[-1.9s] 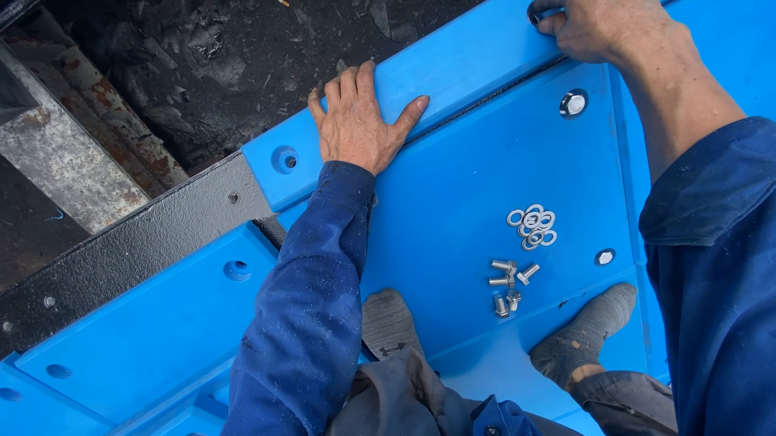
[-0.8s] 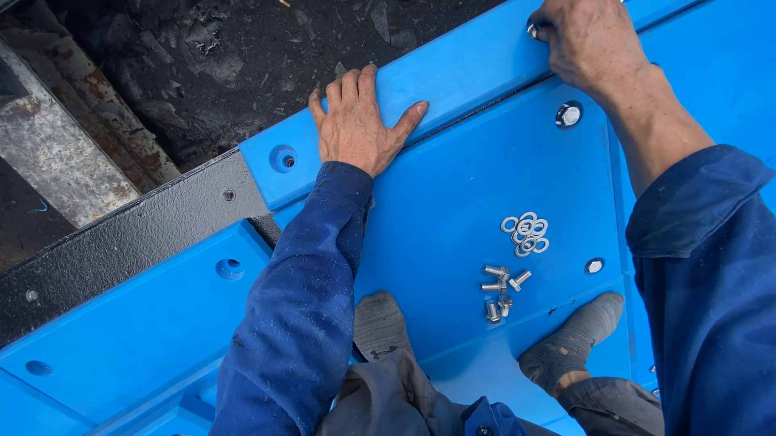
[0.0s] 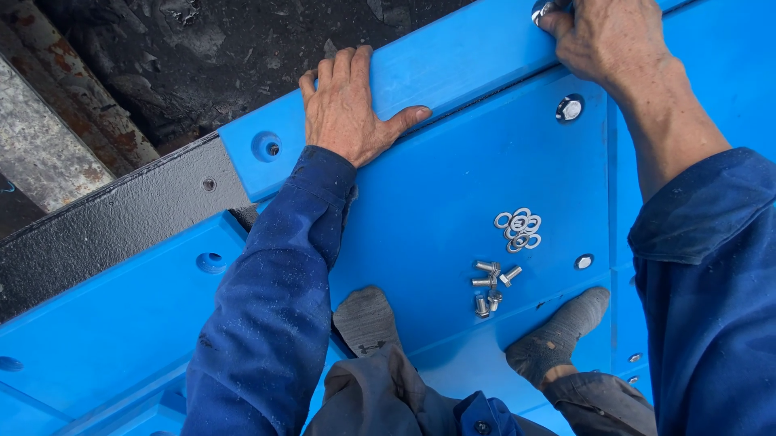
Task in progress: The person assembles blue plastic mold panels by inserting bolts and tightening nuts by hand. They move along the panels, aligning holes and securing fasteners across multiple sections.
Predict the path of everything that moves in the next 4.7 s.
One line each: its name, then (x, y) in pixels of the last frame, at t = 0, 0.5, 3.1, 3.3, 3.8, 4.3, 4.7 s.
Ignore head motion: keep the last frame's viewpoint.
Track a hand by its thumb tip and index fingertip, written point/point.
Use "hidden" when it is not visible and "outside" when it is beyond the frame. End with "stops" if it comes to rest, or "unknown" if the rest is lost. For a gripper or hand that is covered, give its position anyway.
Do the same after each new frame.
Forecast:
silver hex bolt: (487, 266) (487, 266) (487, 266) (487, 266) (511, 239) (514, 219) (422, 180)
silver flat washer: hidden hidden hidden hidden hidden (497, 231) (395, 191)
left hand: (429, 120)/(370, 54) (426, 121)/(371, 58) (221, 123)/(235, 119) (213, 124)/(228, 125) (213, 121)/(228, 122) (229, 121)/(226, 108) (247, 127)/(243, 119)
right hand: (544, 29)/(555, 18) (549, 29)/(552, 21) (545, 149)/(550, 138) (512, 251)/(519, 233) (502, 260)/(506, 243) (495, 237)/(507, 220) (389, 200)/(398, 194)

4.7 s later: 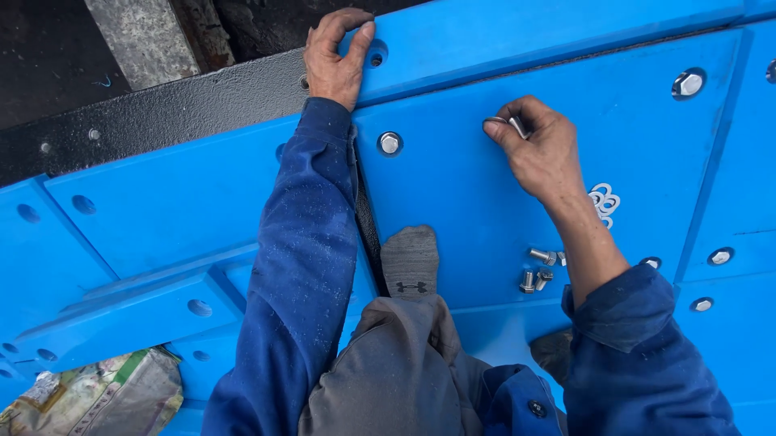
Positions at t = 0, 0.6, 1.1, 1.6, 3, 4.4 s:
silver hex bolt: (518, 126) (456, 74) (404, 30) (379, 26) (362, 51) (360, 41)
silver flat washer: (496, 121) (388, 33) (386, 33) (377, 33) (360, 52) hidden
left hand: (370, 28)/(366, 21) (381, 42)/(378, 41) (380, 40)/(375, 41) (377, 42)/(371, 45) (344, 33)/(349, 36) (315, 26)/(326, 4)
right hand: (488, 127)/(497, 126) (383, 36)/(388, 28) (388, 40)/(398, 21) (385, 34)/(387, 11) (376, 44)/(359, 26) (358, 57)/(370, 37)

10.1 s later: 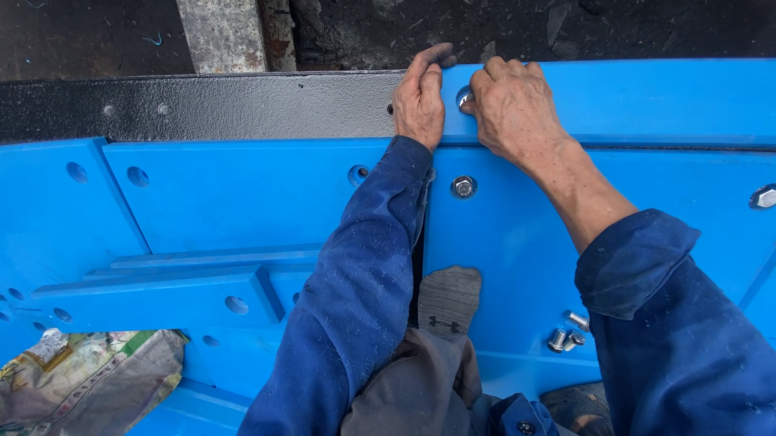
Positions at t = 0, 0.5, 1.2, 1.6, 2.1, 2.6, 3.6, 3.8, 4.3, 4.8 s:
right hand: (468, 100)/(482, 89) (478, 99)/(471, 88) (452, 104)/(477, 90) (468, 102)/(473, 88) stops

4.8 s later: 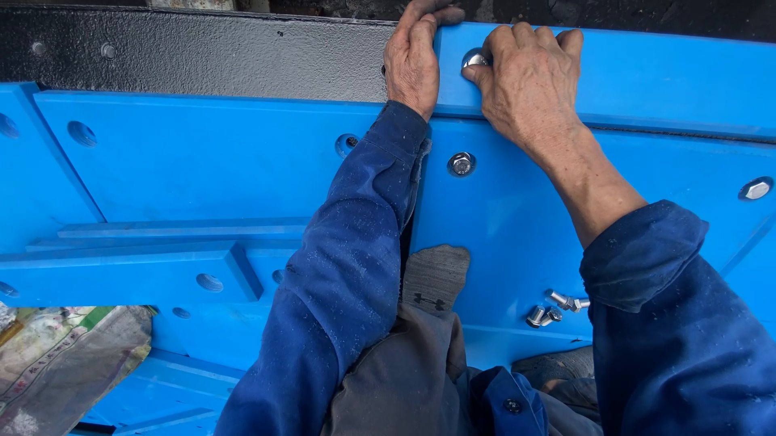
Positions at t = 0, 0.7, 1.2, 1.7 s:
silver hex bolt: (475, 62) (486, 66) (493, 75) (493, 75)
left hand: (425, 19)/(449, 1) (433, 21)/outside (676, 39)/(655, 21) (559, 80)/(551, 48)
right hand: (472, 71)/(490, 58) (490, 70)/(496, 59) (664, 83)/(680, 77) outside

